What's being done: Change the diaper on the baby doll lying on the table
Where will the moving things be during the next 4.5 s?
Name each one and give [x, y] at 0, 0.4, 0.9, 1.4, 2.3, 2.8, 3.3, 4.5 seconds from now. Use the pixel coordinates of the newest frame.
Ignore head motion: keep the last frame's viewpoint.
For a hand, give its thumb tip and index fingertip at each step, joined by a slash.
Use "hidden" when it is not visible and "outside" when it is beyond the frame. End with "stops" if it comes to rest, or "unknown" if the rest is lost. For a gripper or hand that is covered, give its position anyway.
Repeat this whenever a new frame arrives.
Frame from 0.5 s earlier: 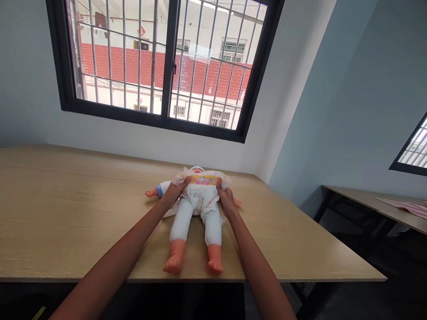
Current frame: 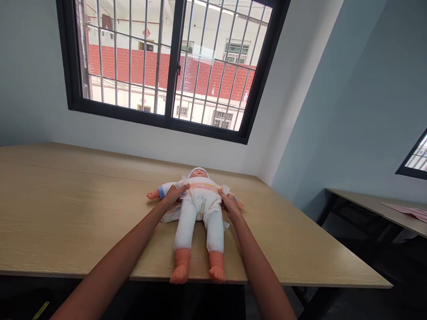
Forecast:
right hand: [218, 189]/[216, 191] [215, 193]/[215, 192] [225, 195]/[226, 195] [216, 199]/[215, 200] [226, 198]/[224, 199] [230, 189]/[228, 190] [233, 189]/[230, 190] [234, 187]/[231, 187]

